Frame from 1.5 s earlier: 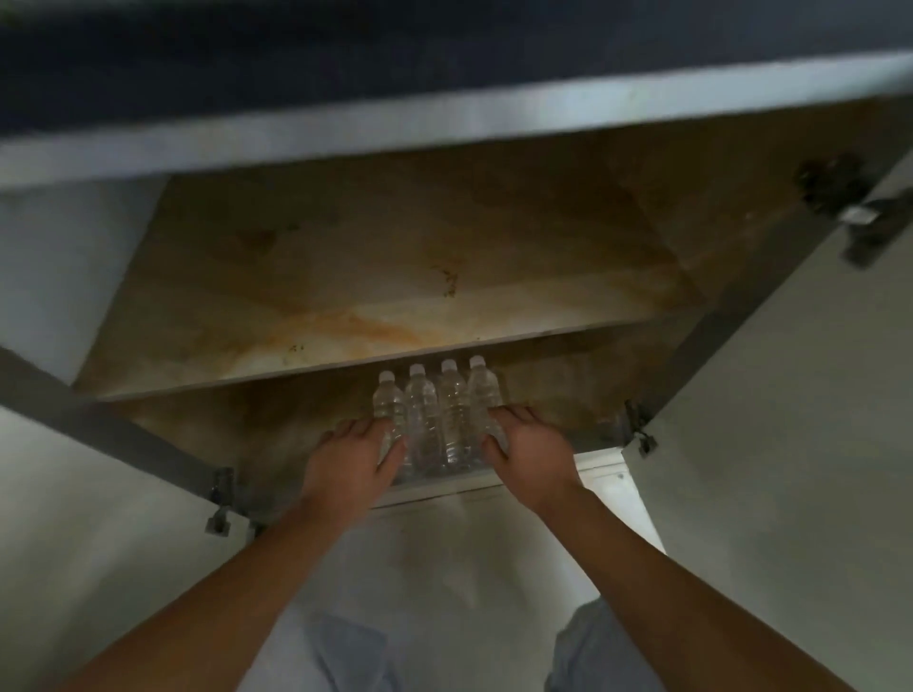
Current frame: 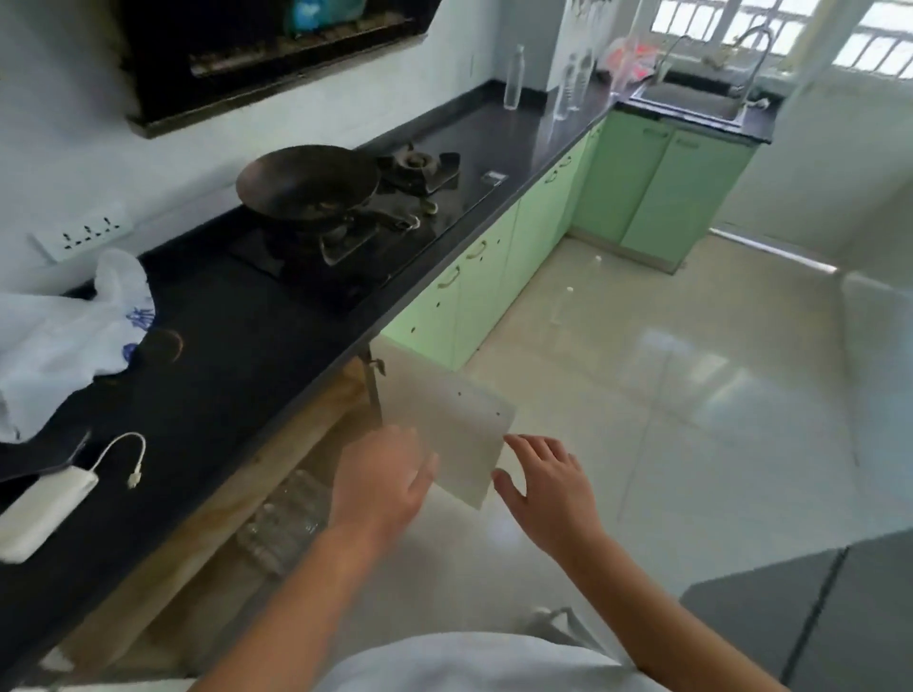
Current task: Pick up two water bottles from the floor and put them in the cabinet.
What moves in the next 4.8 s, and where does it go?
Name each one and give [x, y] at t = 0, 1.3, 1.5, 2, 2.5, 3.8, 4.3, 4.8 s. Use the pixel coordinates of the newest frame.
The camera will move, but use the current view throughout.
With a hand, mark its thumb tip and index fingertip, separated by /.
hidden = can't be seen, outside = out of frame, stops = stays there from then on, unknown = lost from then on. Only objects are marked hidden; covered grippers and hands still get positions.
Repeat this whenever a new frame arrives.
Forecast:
left hand: [432, 448]/[408, 446] [641, 324]/[615, 320] [671, 298]/[649, 297] [705, 247]/[693, 245] [667, 192]/[648, 194] [650, 162]/[637, 171] [647, 183]/[634, 195] [606, 245]/[594, 253]
right hand: [497, 468]/[511, 441] [693, 339]/[697, 336] [727, 317]/[734, 318] [757, 276]/[768, 278] [699, 203]/[697, 204] [661, 155]/[651, 155] [646, 178]/[636, 181] [627, 226]/[623, 227]

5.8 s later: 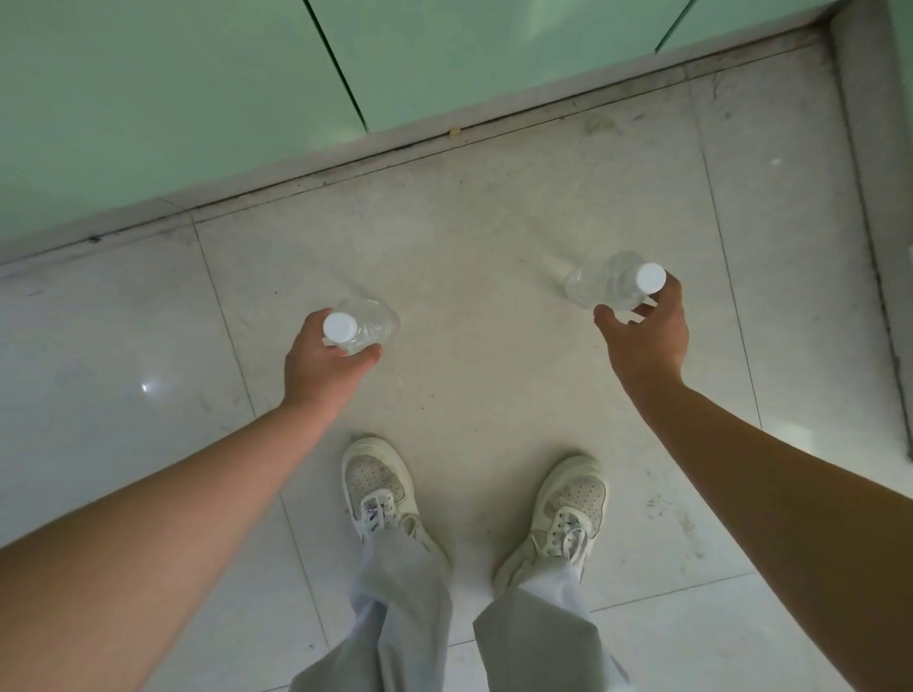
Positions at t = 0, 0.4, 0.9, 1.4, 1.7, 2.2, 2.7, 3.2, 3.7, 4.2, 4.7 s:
clear water bottle with white cap: [359, 325] [360, 324] [374, 264] hidden hidden hidden hidden hidden hidden hidden hidden
clear water bottle with white cap: [613, 282] [605, 270] [641, 261] hidden hidden hidden hidden hidden hidden hidden hidden
left hand: [377, 346]/[347, 320] [378, 345]/[347, 316] [408, 293]/[358, 257] unknown
right hand: [598, 310]/[647, 275] [586, 292]/[626, 259] [610, 290]/[660, 254] unknown

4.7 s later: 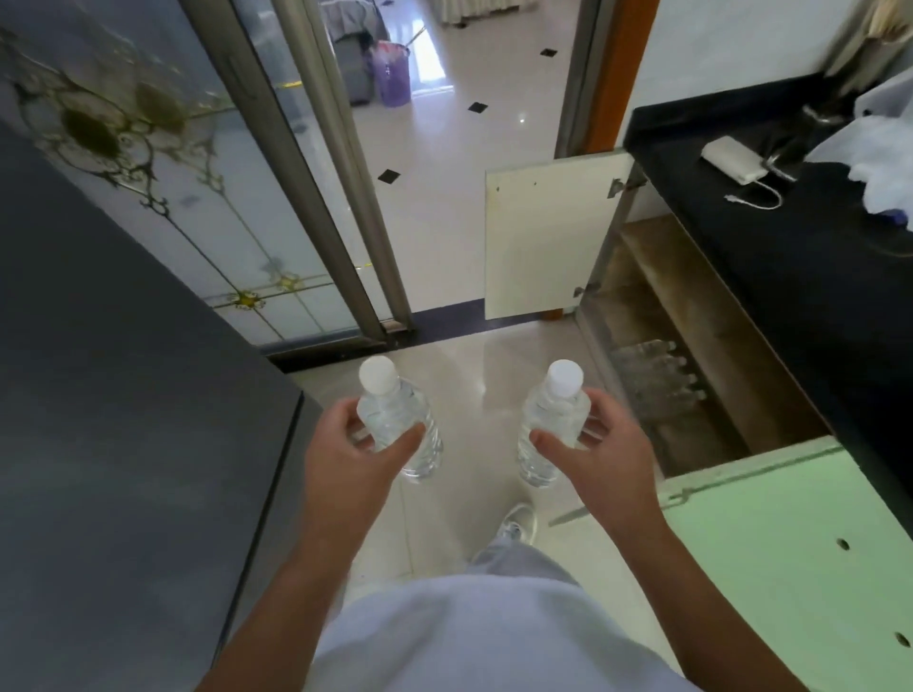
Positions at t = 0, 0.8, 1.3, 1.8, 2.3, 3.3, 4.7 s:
clear water bottle with white cap: [399, 419] [527, 209] [613, 202] [603, 282] [612, 341] [618, 351] [637, 352]
clear water bottle with white cap: [551, 422] [615, 244] [647, 252] [627, 327] [632, 370] [640, 381] [657, 394]
left hand: [421, 432]/[384, 402] [534, 223]/[520, 201] [611, 213]/[617, 194] [601, 292]/[608, 276] [609, 350]/[617, 339] [624, 355]/[627, 349] [655, 345]/[647, 342]
right hand: [527, 438]/[561, 399] [591, 255]/[623, 236] [627, 246]/[667, 253] [619, 318]/[641, 331] [625, 363]/[643, 371] [644, 373]/[652, 378] [673, 382]/[669, 393]

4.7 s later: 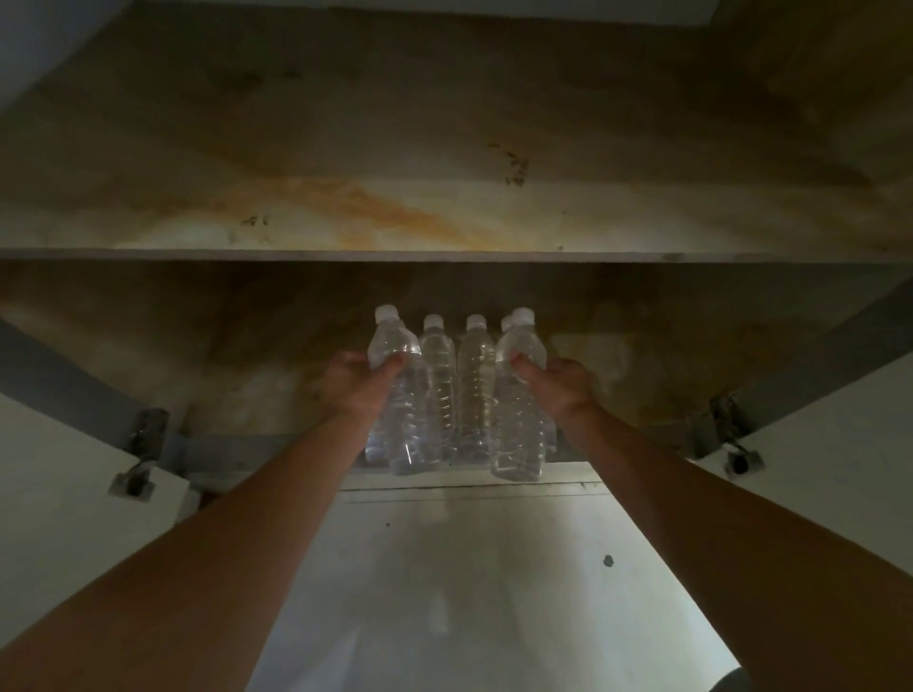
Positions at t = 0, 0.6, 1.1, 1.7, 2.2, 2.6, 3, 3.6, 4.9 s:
clear water bottle with white cap: [401, 392] [411, 394] [413, 377] [417, 376] [417, 377] [418, 378] [416, 376] [416, 378] hidden
clear water bottle with white cap: [519, 395] [513, 397] [503, 375] [504, 377] [498, 375] [483, 376] [464, 375] [464, 376] hidden
left hand: [407, 347]/[383, 361] [422, 389]/[395, 396] [427, 367]/[394, 374] [425, 368]/[392, 370] [418, 377]/[407, 392] [423, 377]/[406, 393] [410, 384]/[394, 387] [411, 384]/[387, 385] unknown
right hand: [510, 352]/[519, 371] [502, 387]/[531, 413] [503, 361]/[512, 377] [505, 377]/[520, 380] [499, 377]/[512, 372] [490, 388]/[500, 377] [472, 389]/[491, 398] [470, 398]/[491, 383] unknown

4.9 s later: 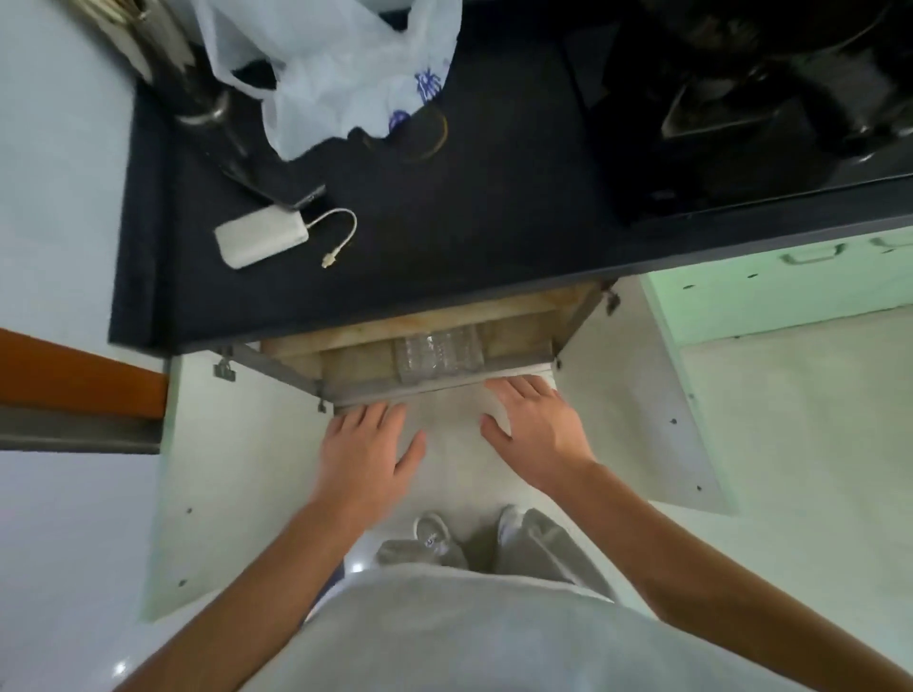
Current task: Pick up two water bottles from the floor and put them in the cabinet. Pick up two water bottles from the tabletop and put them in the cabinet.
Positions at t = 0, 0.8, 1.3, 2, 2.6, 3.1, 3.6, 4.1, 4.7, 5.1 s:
left hand: [416, 434]/[395, 419] [559, 496]/[545, 446] outside/[864, 608] outside outside outside outside outside outside outside
right hand: [487, 413]/[491, 385] [627, 578]/[662, 551] outside outside outside outside outside outside outside outside

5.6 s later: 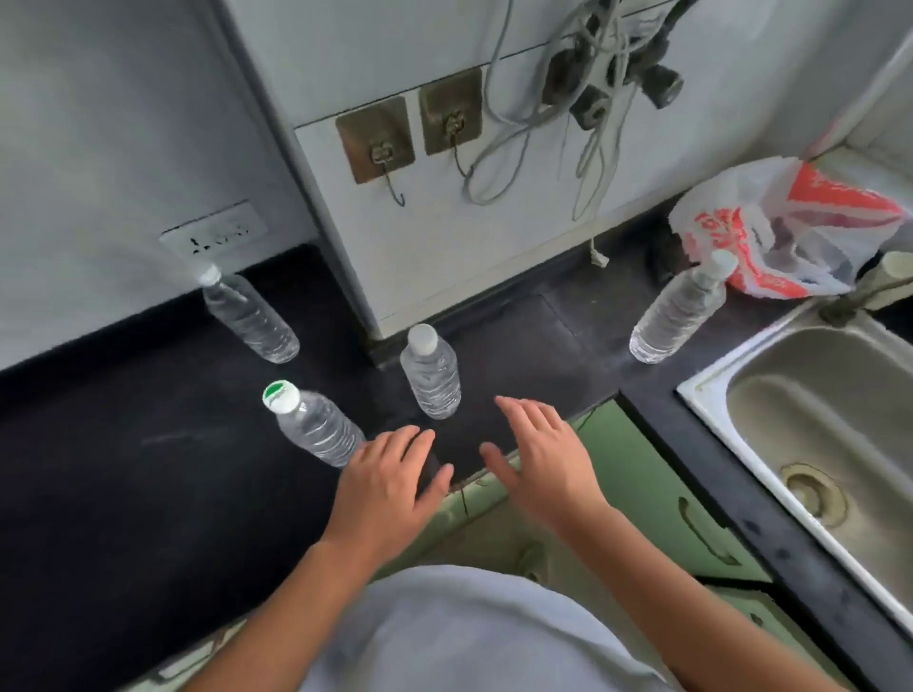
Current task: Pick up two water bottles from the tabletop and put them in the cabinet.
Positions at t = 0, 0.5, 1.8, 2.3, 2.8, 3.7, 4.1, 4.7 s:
water bottle with green-and-white cap: [314, 424] [314, 424] [235, 512] outside outside hidden hidden hidden
clear water bottle with white cap: [431, 372] [431, 372] [369, 460] outside outside hidden hidden hidden
left hand: [443, 465]/[423, 437] [332, 468]/[306, 455] [277, 530]/[237, 510] outside outside unknown
right hand: [485, 440]/[503, 400] [421, 396]/[440, 358] [349, 507]/[356, 446] outside outside unknown

